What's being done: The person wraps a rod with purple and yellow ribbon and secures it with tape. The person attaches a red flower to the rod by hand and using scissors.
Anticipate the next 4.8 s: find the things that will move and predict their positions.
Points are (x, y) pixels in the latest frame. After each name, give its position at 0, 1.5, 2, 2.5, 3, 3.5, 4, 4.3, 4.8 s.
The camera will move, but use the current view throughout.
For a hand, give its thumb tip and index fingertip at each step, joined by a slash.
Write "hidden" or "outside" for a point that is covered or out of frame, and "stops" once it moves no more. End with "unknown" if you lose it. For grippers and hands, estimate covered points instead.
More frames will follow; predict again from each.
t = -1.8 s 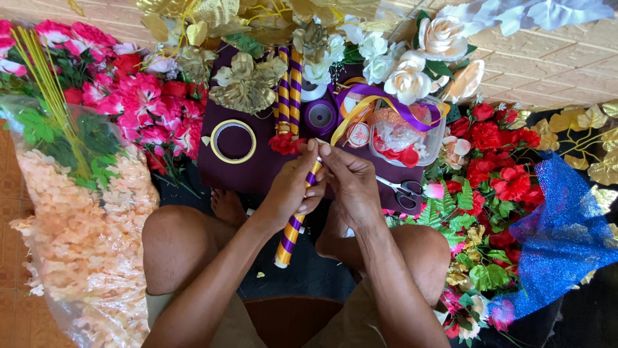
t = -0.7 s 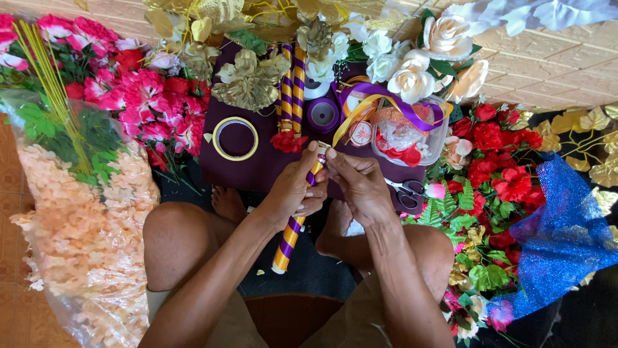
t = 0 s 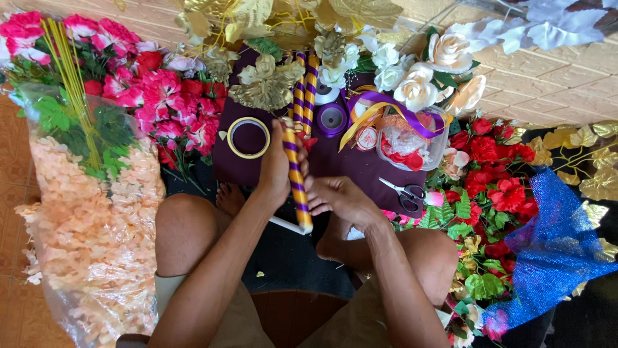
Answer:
purple and yellow striped rod: (295, 176) (326, 106) (328, 113) stops
roll of yellow tape: (248, 137) (254, 152) (272, 183) (272, 205) (304, 238) (300, 241) (295, 248) (286, 256) (278, 239)
left hand: (273, 121)/(299, 145) (278, 163)/(239, 136) (244, 179)/(269, 160) (246, 208)/(258, 189) (314, 257)/(303, 209) (316, 244)/(301, 221) (310, 234)/(298, 226) (303, 237)/(294, 226) (272, 195)/(289, 214)
right hand: (306, 184)/(299, 194) (319, 127)/(336, 127) (323, 173)/(305, 178) (301, 199)/(296, 190) (307, 206)/(304, 203) (304, 203)/(303, 200) (304, 193)/(303, 192) (305, 194)/(305, 192) (281, 188)/(280, 185)

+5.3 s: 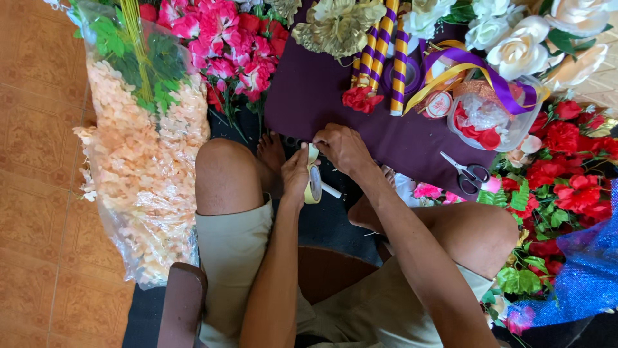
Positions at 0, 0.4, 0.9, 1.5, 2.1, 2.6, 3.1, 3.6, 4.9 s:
black-handled scissors: (466, 173) (466, 173) (466, 173) (466, 173) (466, 173) (452, 163) (468, 174) (378, 178) (333, 160)
left hand: (306, 144)/(314, 149) (307, 143)/(316, 149) (313, 145)/(317, 147) (310, 143)/(311, 145) (312, 142)/(314, 146) (317, 149)/(318, 152) (317, 154)/(320, 155) stops
right hand: (318, 144)/(315, 142) (316, 143)/(314, 141) (318, 144)/(316, 141) (318, 142)/(319, 141) (320, 141)/(329, 138) (443, 171)/(455, 171) (469, 190)/(480, 181) (377, 192)/(386, 190) (336, 163)/(351, 166)

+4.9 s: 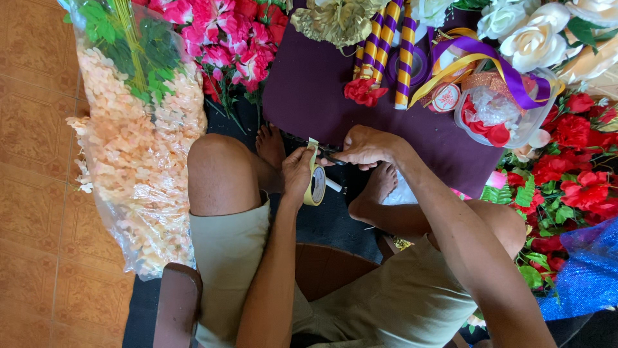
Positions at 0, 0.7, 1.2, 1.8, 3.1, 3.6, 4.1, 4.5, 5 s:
roll of yellow tape: (315, 185) (321, 188) (329, 183) (330, 177) (328, 180) (328, 180) (327, 181) (320, 189) (334, 185)
black-handled scissors: (333, 156) (349, 146) (353, 137) (352, 140) (357, 159) (350, 158) (347, 157) (349, 159) (369, 147)
left hand: (314, 151)/(320, 154) (326, 152)/(328, 153) (329, 146)/(327, 146) (329, 142)/(327, 144) (331, 150)/(335, 151) (331, 149)/(336, 153) (335, 149)/(337, 153) (332, 159)/(334, 160) (344, 152)/(341, 151)
right hand: (337, 158)/(352, 161) (359, 149)/(367, 153) (363, 143)/(373, 149) (360, 148)/(370, 152) (358, 166)/(378, 171) (356, 163)/(370, 169) (354, 162)/(368, 167) (354, 167)/(369, 170) (371, 157)/(385, 161)

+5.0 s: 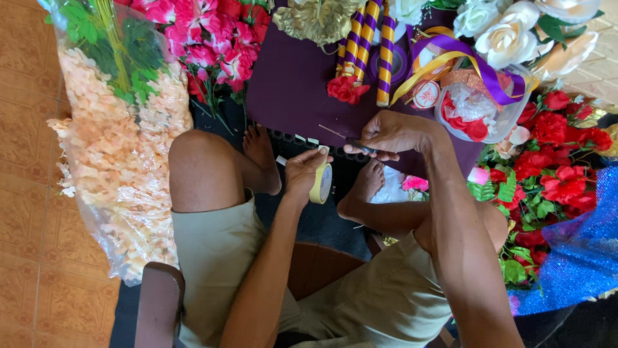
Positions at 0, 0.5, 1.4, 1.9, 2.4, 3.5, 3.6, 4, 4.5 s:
roll of yellow tape: (321, 183) (326, 186) (328, 179) (327, 180) (327, 183) (324, 183) (325, 183) (323, 184) (331, 191)
black-handled scissors: (351, 142) (349, 139) (332, 127) (330, 126) (327, 126) (346, 158) (345, 157) (347, 156) (346, 143)
left hand: (329, 150)/(327, 150) (329, 153)/(327, 150) (329, 143)/(327, 146) (329, 143)/(329, 146) (331, 149)/(333, 151) (334, 151)/(335, 152) (334, 151)/(335, 153) (333, 150)/(334, 151) (338, 157)/(340, 154)
right hand: (355, 154)/(369, 157) (354, 152)/(368, 155) (336, 140)/(350, 131) (335, 139)/(348, 131) (333, 140)/(346, 129) (351, 165)/(371, 167) (344, 169)/(367, 169) (354, 159)/(367, 162) (353, 150)/(357, 148)

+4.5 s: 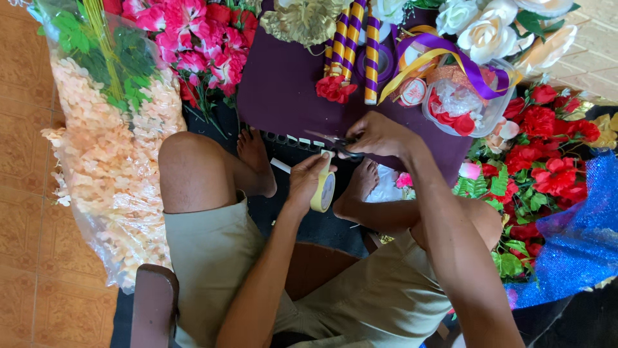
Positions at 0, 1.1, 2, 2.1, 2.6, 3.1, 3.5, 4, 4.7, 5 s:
black-handled scissors: (336, 143) (332, 125) (331, 138) (333, 137) (331, 138) (331, 135) (332, 133) (366, 167) (354, 161) (354, 160)
left hand: (330, 156)/(331, 154) (344, 173)/(341, 168) (335, 155)/(337, 156) (336, 155)/(336, 155) (334, 154)/(333, 148) (335, 151)/(334, 148) (336, 148)/(334, 150) (338, 152)/(337, 155) stops
right hand: (344, 149)/(347, 148) (337, 138)/(341, 131) (332, 151)/(339, 133) (332, 151)/(340, 133) (335, 154)/(338, 135) (339, 151)/(338, 134) (341, 147)/(345, 134) (358, 176)/(383, 182) (351, 171)/(372, 174) (348, 169)/(369, 171)

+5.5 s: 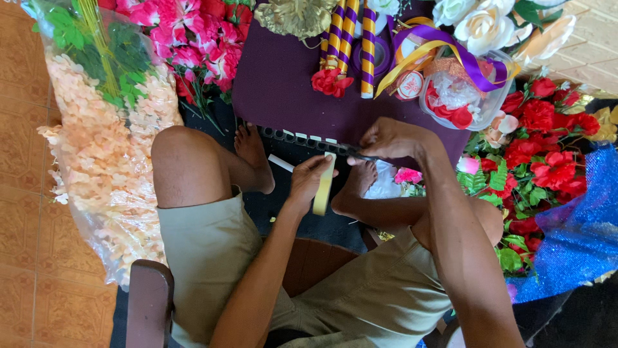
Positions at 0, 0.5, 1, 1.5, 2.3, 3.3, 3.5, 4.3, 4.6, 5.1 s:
roll of yellow tape: (323, 191) (335, 185) (332, 194) (331, 187) (336, 184) (335, 185) (334, 185) (333, 185) (332, 185) (333, 191)
black-handled scissors: (353, 153) (340, 134) (339, 124) (340, 131) (340, 132) (344, 130) (361, 140) (361, 158) (360, 157) (358, 141)
left hand: (334, 158)/(333, 157) (342, 150)/(343, 149) (351, 176)/(350, 174) (346, 149)/(346, 152) (344, 148)/(342, 146) (345, 152)/(343, 153) (344, 152)/(342, 152) (344, 151)/(343, 152) (343, 151)/(342, 154) (342, 156)/(345, 160)
right hand: (358, 152)/(363, 158) (344, 145)/(348, 137) (342, 139)/(348, 127) (344, 145)/(349, 129) (344, 144)/(348, 129) (350, 139)/(361, 138) (368, 158)/(382, 166) (361, 165)/(380, 167) (359, 162)/(373, 164) (363, 151)/(362, 148)

